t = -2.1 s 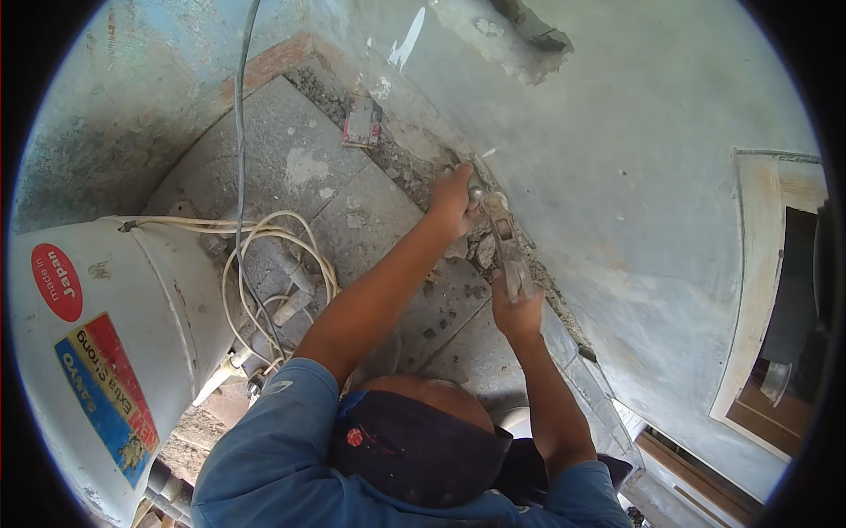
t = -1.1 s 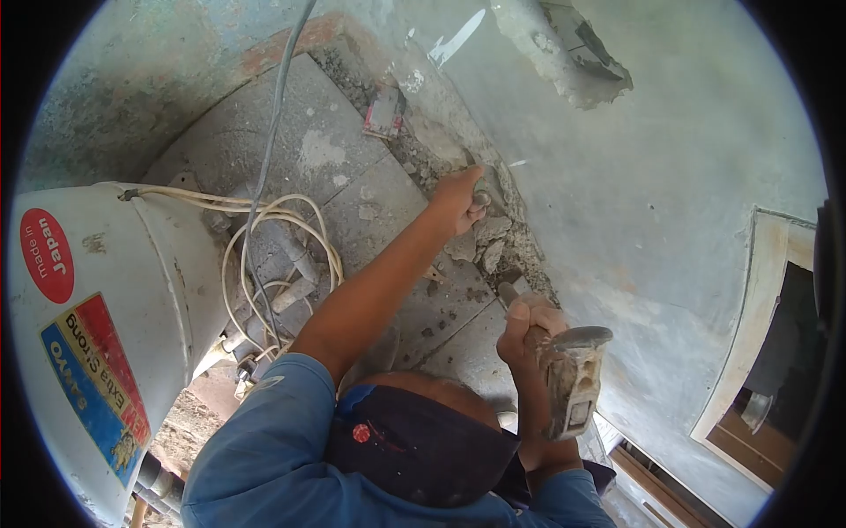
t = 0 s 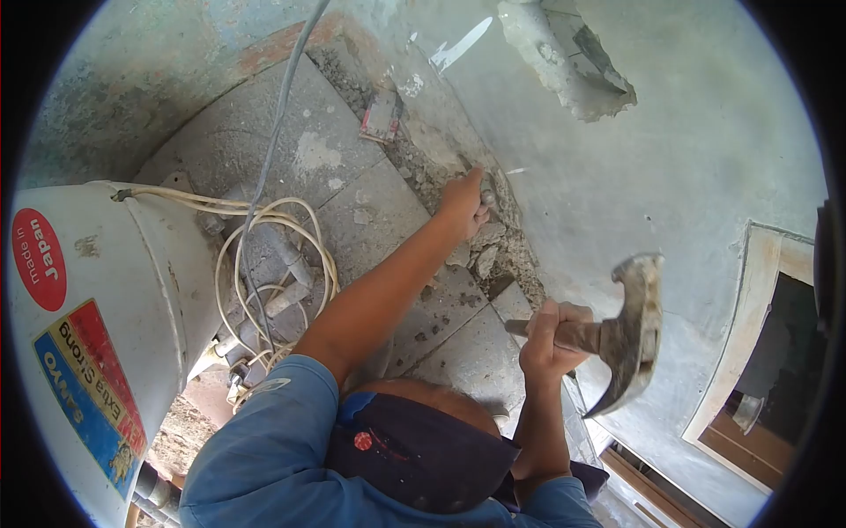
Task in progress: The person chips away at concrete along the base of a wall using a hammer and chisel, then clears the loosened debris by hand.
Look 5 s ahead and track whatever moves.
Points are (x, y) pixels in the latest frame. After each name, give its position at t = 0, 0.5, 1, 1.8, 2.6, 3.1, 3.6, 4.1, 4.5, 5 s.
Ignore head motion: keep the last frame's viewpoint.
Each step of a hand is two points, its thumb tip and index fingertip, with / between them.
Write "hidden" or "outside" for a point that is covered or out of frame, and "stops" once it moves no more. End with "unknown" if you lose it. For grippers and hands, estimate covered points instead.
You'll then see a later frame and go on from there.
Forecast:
claw hammer with wooden handle: (601, 338) (614, 349) (615, 380) (608, 345) (588, 302) (609, 329) (614, 369) (539, 256) (529, 265) (459, 239)
green-handled chisel: (486, 191) (493, 188) (491, 187) (488, 188) (478, 194) (489, 185) (490, 186) (473, 212) (457, 201) (448, 172)
left hand: (479, 168)/(485, 183) (479, 167)/(486, 181) (478, 165)/(485, 180) (476, 165)/(484, 179) (472, 167)/(478, 183) (474, 163)/(485, 177) (472, 164)/(485, 179) (467, 190)/(473, 203) (457, 176)/(464, 193) (451, 156)/(456, 174)
right hand: (544, 301)/(546, 311) (551, 291)/(549, 298) (549, 293)/(550, 296) (544, 280)/(544, 291) (535, 289)/(537, 303) (536, 280)/(535, 280) (545, 283)/(541, 290) (522, 280)/(524, 277) (511, 293)/(520, 286) (475, 276)/(482, 278)

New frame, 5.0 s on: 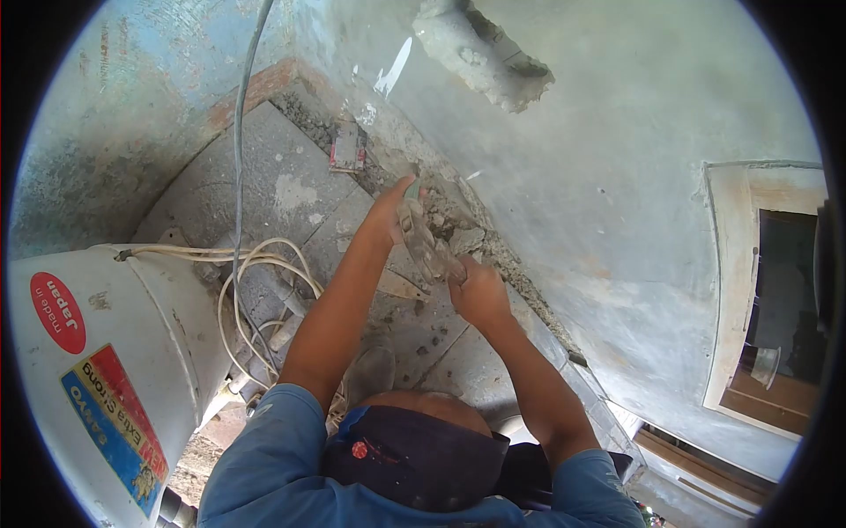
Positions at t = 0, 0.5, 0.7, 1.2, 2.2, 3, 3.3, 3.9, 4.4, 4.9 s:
claw hammer with wooden handle: (430, 251) (419, 244) (341, 337) (385, 304) (445, 258) (387, 311) (357, 319) (698, 385) hidden hidden
right hand: (450, 283)/(457, 284) (449, 273)/(458, 258) (418, 309)/(427, 289) (432, 299)/(439, 280) (453, 303)/(463, 280) (437, 298)/(442, 280) (432, 312)/(440, 290) (661, 353)/(656, 365) unknown

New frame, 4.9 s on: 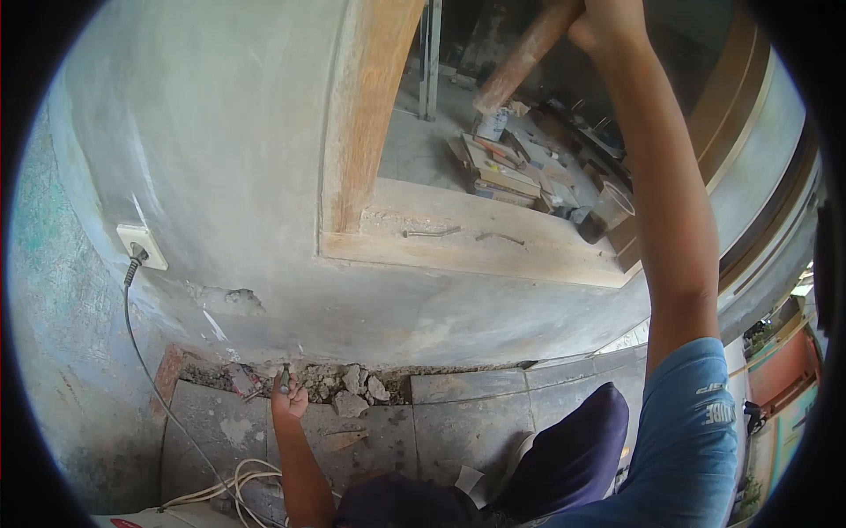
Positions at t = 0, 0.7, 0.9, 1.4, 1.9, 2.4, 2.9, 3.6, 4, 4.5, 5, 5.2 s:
claw hammer with wooden handle: (539, 42) (588, 292) (384, 377) (371, 384) (349, 400) (338, 404) (318, 395) (342, 426) (334, 383) (381, 418) (368, 399) (338, 376)
green-handled chisel: (284, 381) (284, 378) (290, 376) (298, 374) (299, 377) (295, 385) (294, 379) (297, 376) (295, 375) (297, 370) stops
right hand: outside (571, 272)/(571, 301) (378, 417)/(391, 416) (336, 414)/(346, 416) (315, 407)/(323, 409) (351, 412)/(354, 405) (344, 412)/(347, 406) (306, 423)/(313, 426) (317, 408)/(325, 418) (324, 411)/(331, 414) (342, 409)/(345, 406) (335, 406)/(343, 401)

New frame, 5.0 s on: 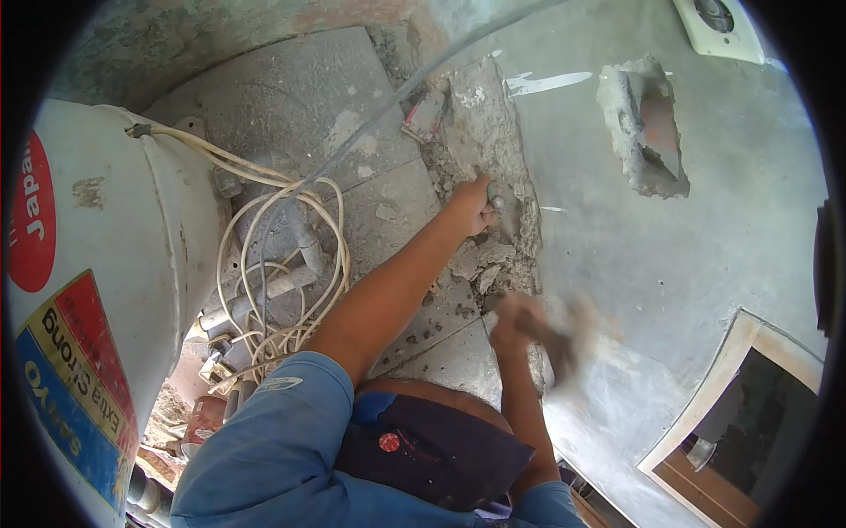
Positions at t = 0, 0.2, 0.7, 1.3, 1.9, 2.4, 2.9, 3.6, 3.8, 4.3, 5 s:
claw hammer with wooden handle: (550, 338) (559, 288) (600, 334) (617, 411) (506, 281) (517, 274) (523, 266) (596, 378) (501, 279) (568, 302) (573, 337)
green-handled chisel: (494, 197) (493, 202) (491, 195) (494, 194) (493, 192) (493, 194) (491, 195) (493, 193) (484, 207) (495, 228) (491, 240)
left hand: (487, 175)/(499, 188) (485, 177)/(497, 190) (485, 176)/(496, 187) (485, 175)/(493, 189) (484, 172)/(495, 185) (483, 173)/(496, 186) (481, 164)/(493, 179) (484, 174)/(495, 187) (478, 173)/(488, 186) (496, 204)/(500, 219) (494, 213)/(494, 227)
right hand: (517, 307)/(516, 304) (518, 297)/(520, 297) (529, 309)/(533, 314) (566, 324)/(555, 336) (503, 288)/(502, 302) (501, 290)/(502, 299) (505, 288)/(507, 297) (527, 299)/(526, 310) (489, 290)/(495, 298) (523, 315)/(525, 328) (526, 319)/(528, 328)

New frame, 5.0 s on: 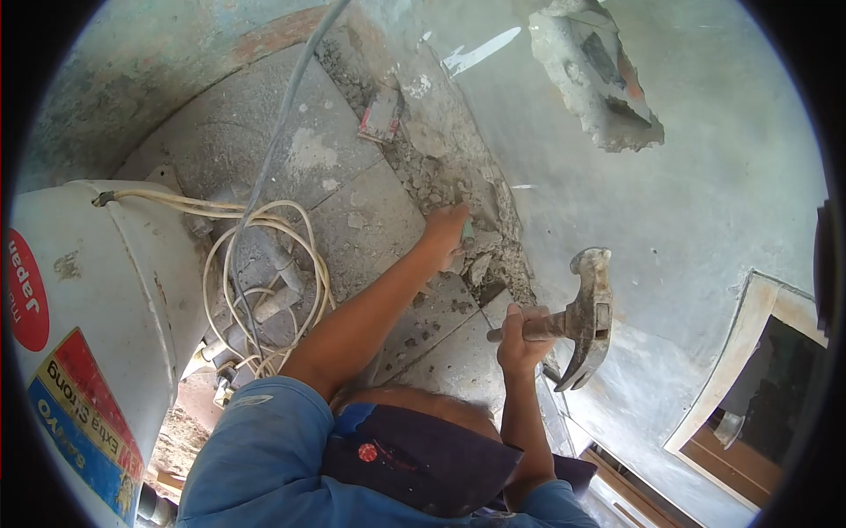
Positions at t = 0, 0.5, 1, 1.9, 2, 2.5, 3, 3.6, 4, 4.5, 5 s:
claw hammer with wooden handle: (566, 323) (588, 348) (572, 331) (544, 310) (496, 275) (509, 279) (555, 284) (588, 304) (536, 299) (522, 301) (590, 341)
green-handled chisel: (467, 231) (469, 228) (466, 246) (482, 207) (479, 211) (478, 214) (470, 211) (482, 243) (500, 230) (497, 228) (470, 233)
left hand: (465, 202)/(468, 216) (468, 205)/(468, 219) (464, 213)/(466, 225) (471, 191)/(470, 202) (472, 190)/(470, 202) (468, 192)/(470, 202) (462, 195)/(465, 206) (481, 219)/(486, 230) (491, 209)/(494, 221) (489, 205)/(494, 217) (473, 244)/(457, 248)
right hand: (511, 310)/(514, 320) (519, 320)/(524, 332) (513, 311)/(516, 321) (504, 300)/(506, 310) (489, 293)/(493, 304) (490, 297)/(497, 305) (505, 306)/(507, 321) (525, 315)/(531, 317) (511, 316)/(512, 319) (507, 319)/(509, 322) (552, 357)/(557, 346)

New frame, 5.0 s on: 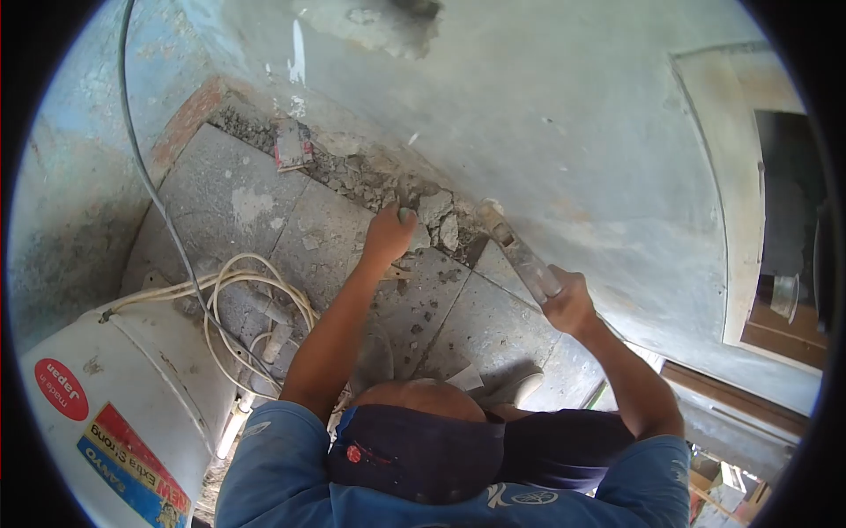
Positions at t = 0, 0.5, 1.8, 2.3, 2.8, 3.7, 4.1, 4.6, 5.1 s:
claw hammer with wooden handle: (525, 260) (579, 362) (547, 362) (578, 352) stops
green-handled chisel: (403, 206) (419, 323) (416, 343) stops
broken concrete chunks: (434, 222) (434, 222) (458, 228) (452, 229) (421, 212) (411, 226) (416, 226) (408, 263) (401, 297)
left hand: (414, 214)/(404, 224) (427, 327)/(415, 304) (464, 240)/(432, 189) (456, 248)/(442, 213) (372, 174)/(346, 155) (399, 199)/(392, 179) (423, 202)/(416, 192) (429, 242)/(424, 240) (373, 187)/(353, 165)
right hand: (538, 291)/(541, 277) (543, 354)/(544, 347) (517, 365)/(524, 355) (538, 328)/(541, 305) (441, 213)/(473, 225) (425, 214)/(454, 215) (424, 224)/(447, 215) (413, 257)/(427, 243) (418, 221)/(442, 216)

